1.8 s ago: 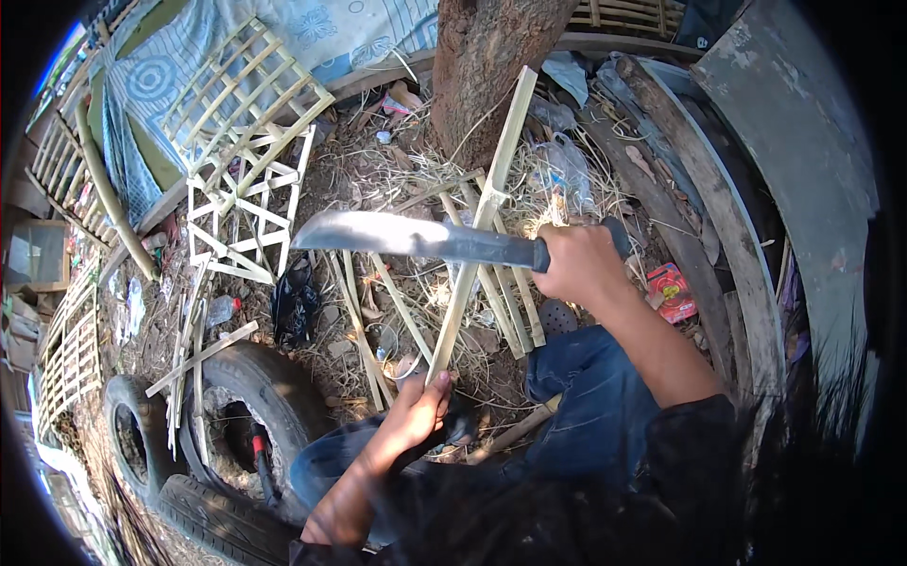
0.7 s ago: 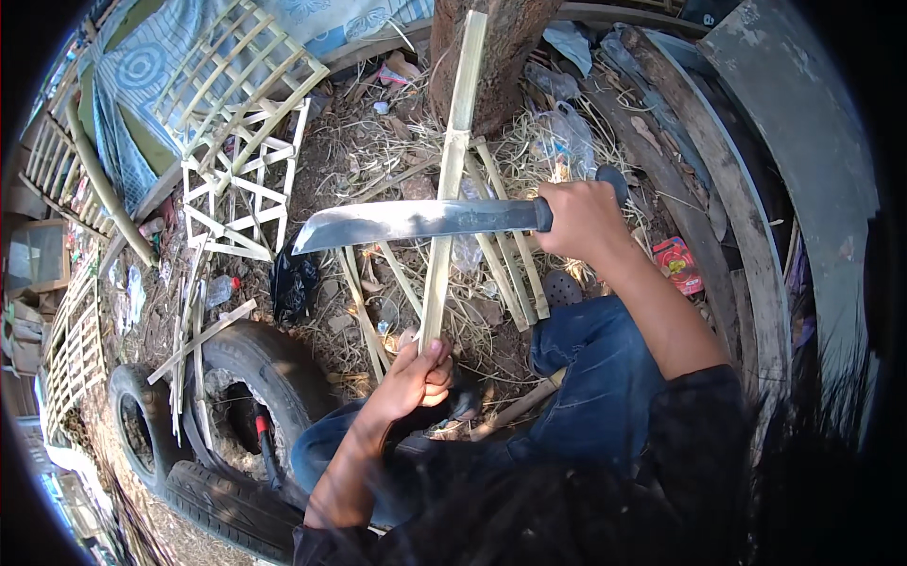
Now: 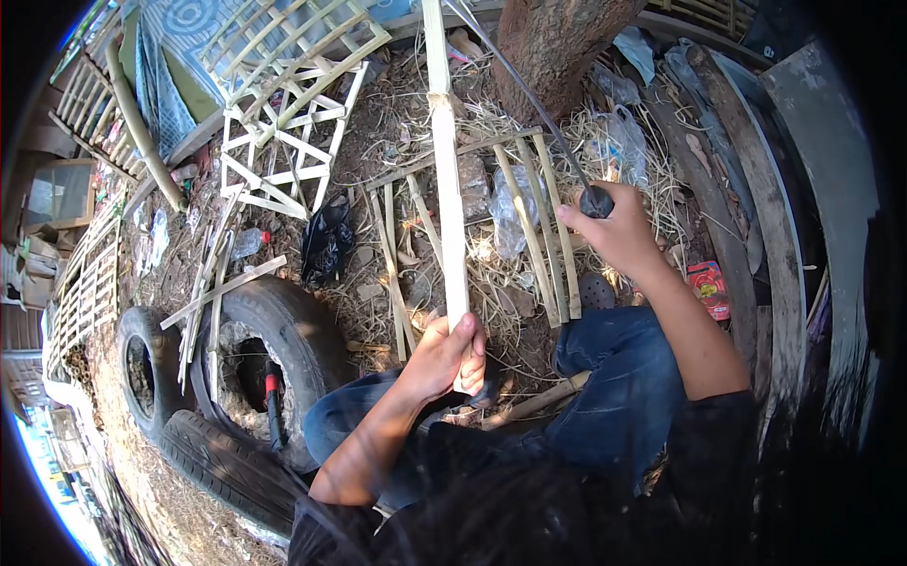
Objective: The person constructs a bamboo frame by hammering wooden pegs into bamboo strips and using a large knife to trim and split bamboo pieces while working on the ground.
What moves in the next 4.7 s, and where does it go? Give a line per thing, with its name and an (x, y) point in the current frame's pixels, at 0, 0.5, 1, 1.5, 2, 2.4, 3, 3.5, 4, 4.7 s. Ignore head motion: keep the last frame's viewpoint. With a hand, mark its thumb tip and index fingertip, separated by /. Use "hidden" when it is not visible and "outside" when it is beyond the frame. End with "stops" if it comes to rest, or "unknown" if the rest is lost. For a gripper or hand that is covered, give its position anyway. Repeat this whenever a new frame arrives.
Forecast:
machete with dark handle: (531, 99) (532, 107) (420, 102) (380, 160) (358, 178) (420, 178) (439, 218) (464, 208) (458, 281) (459, 188)
long pale bamboo strip: (446, 170) (519, 182) (516, 153) (503, 143) (455, 164) (441, 192) (422, 230) (460, 218) (514, 289) (515, 178)
left hand: (464, 309)/(479, 348) (506, 332)/(490, 338) (499, 336)/(492, 337) (461, 308)/(462, 324) (490, 337)/(487, 330) (313, 287)/(264, 262) (298, 269)/(318, 288) (313, 286)/(264, 266) (427, 330)/(415, 309) (442, 314)/(451, 316)
right hand: (561, 215)/(578, 218) (519, 211)/(533, 211) (506, 221)/(517, 209) (502, 222)/(508, 208) (479, 242)/(483, 219) (539, 232)/(537, 214) (543, 262)/(547, 246) (567, 244)/(566, 229) (571, 272)/(567, 260) (560, 233)/(565, 220)

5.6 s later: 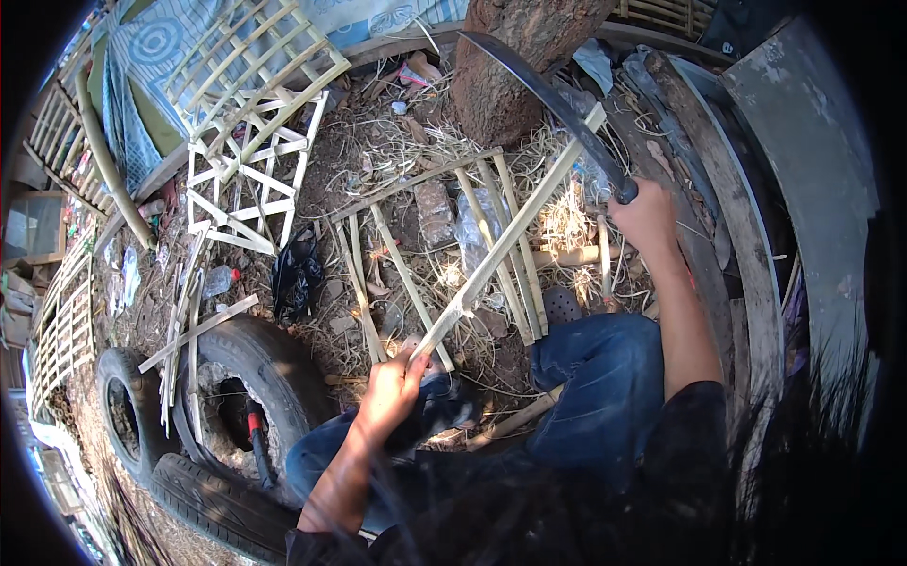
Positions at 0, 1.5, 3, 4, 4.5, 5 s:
machete with dark handle: (567, 116) (517, 179) (654, 138) (505, 215) (601, 115) (537, 187)
long pale bamboo strip: (510, 236) (506, 230) (548, 242) (523, 211) (508, 196) (531, 207)
left hand: (426, 356)/(423, 360) (416, 353)/(411, 360) (447, 348)/(435, 356) (443, 355)/(441, 382) (424, 345)/(421, 374) (441, 353)/(435, 378)
right hand: (616, 200)/(626, 198) (591, 215)/(597, 205) (668, 222)/(675, 221) (594, 230)/(602, 215) (640, 217)/(650, 219) (615, 232)/(625, 221)

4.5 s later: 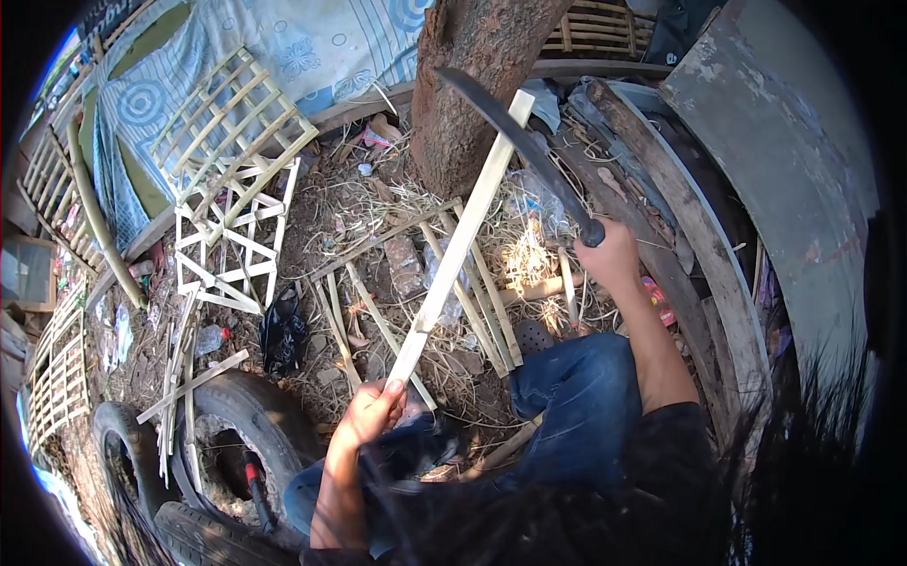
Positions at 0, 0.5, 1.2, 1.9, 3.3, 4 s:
machete with dark handle: (536, 156) (485, 229) (420, 312) (508, 195) (445, 263) (431, 304)
long pale bamboo strip: (461, 241) (481, 248) (478, 274) (451, 263) (470, 250) (478, 257)
left hand: (399, 380)/(399, 407) (413, 384)/(411, 408) (390, 397)/(391, 417) (387, 387)/(389, 406) (407, 380)/(404, 383) (397, 385)/(391, 373)
right hand: (582, 241)/(592, 241) (561, 259)/(569, 247) (510, 285)/(517, 270) (570, 247)/(579, 236) (535, 277)/(542, 264) (516, 299)/(523, 286)

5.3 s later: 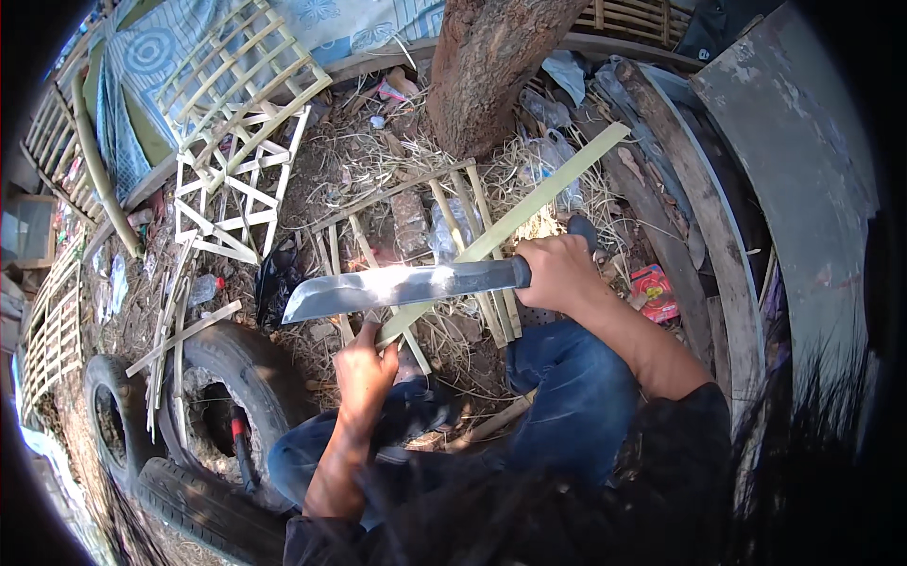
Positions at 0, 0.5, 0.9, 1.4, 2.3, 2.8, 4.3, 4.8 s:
machete with dark handle: (437, 282) (623, 118) (493, 173) (444, 270) (494, 206) (453, 278) (642, 157) (601, 183)
long pale bamboo strip: (500, 231) (441, 230) (464, 223) (478, 220) (495, 247) (498, 249) (517, 249) (440, 232)
left hand: (391, 343)/(378, 327) (343, 353)/(333, 346) (388, 339)/(379, 344) (423, 375)/(411, 370) (448, 413)/(428, 392) (445, 406)/(427, 386) (451, 407)/(428, 391) (432, 380)/(415, 376)
right hand: (524, 279)/(531, 264) (621, 213)/(629, 217) (574, 240)/(584, 228) (541, 271)/(543, 251) (570, 253)/(579, 242) (545, 267)/(550, 250) (627, 222)/(633, 232) (611, 251)/(617, 259)

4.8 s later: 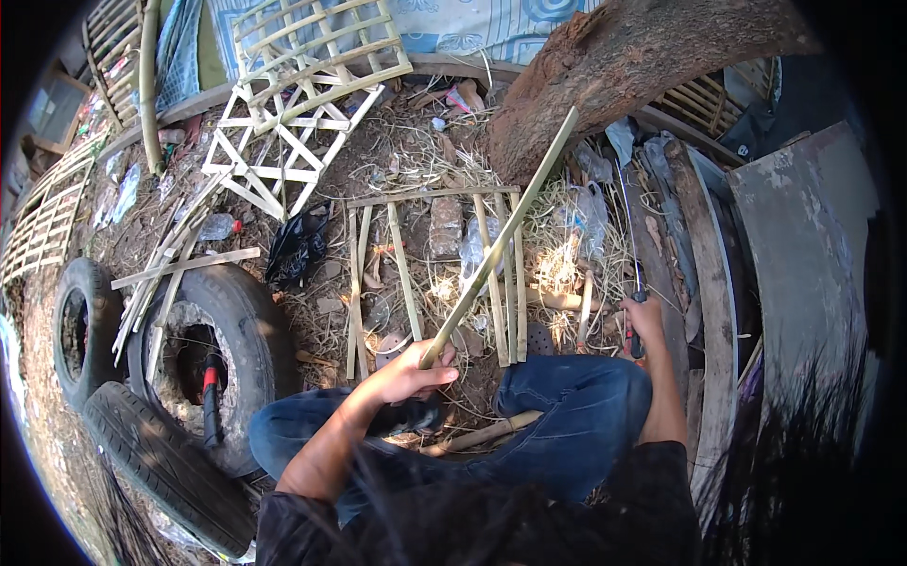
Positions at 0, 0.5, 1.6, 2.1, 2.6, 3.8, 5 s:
machete with dark handle: (631, 241) (637, 242) (598, 239) (589, 224) (498, 205) (357, 344) (424, 239)
long pale bamboo strip: (503, 241) (472, 203) (415, 239) (399, 249) (452, 297) (456, 269) (465, 262)
left hand: (459, 375)/(441, 368) (428, 324)/(433, 343) (418, 364)/(420, 337) (420, 365)/(413, 333) (454, 402)/(465, 348) (446, 386)/(444, 360) (466, 385)/(460, 356)
right hand: (624, 302)/(627, 310) (628, 298)/(632, 307) (617, 302)/(623, 305) (610, 297)/(617, 300) (513, 319)/(526, 323) (460, 391)/(461, 363) (450, 353)/(461, 336)

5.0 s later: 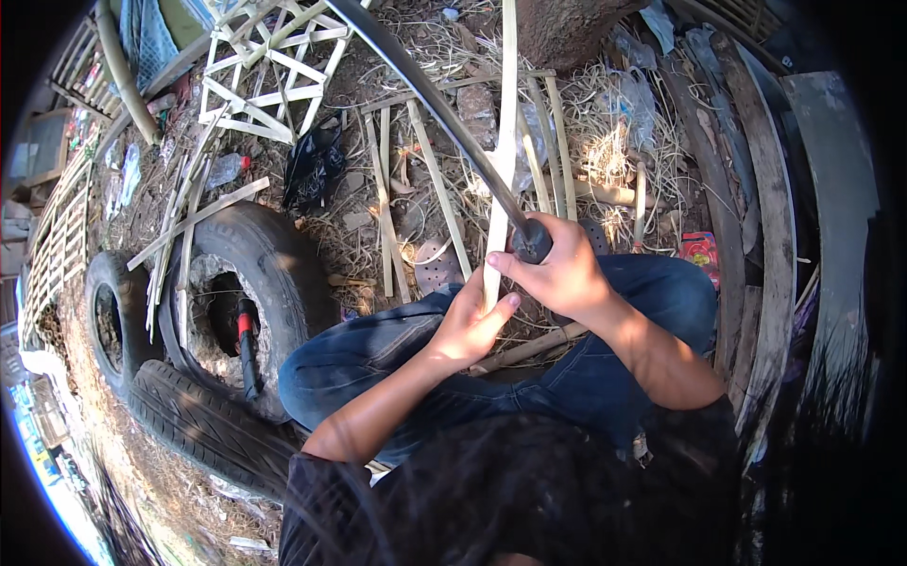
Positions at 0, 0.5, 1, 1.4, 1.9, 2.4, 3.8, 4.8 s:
machete with dark handle: (451, 125) (461, 156) (449, 238) (462, 218) (474, 263) (476, 203) (481, 191) (578, 174)
long pale bamboo strip: (506, 149) (490, 225) (491, 284) (505, 269) (527, 281) (529, 150) (525, 187) (590, 189)
left hand: (519, 298)/(510, 262) (434, 262)/(408, 210) (439, 269)/(440, 242) (377, 259)/(360, 246) (442, 282)/(439, 260) (451, 237)/(450, 227) (493, 259)/(487, 298) (504, 278)/(490, 290)
right hand: (498, 262)/(510, 240) (540, 287)/(533, 268) (569, 331)/(559, 311) (573, 322)/(562, 303) (604, 296)/(600, 268) (604, 274)/(615, 249) (603, 253)/(619, 228) (664, 223)/(682, 210)

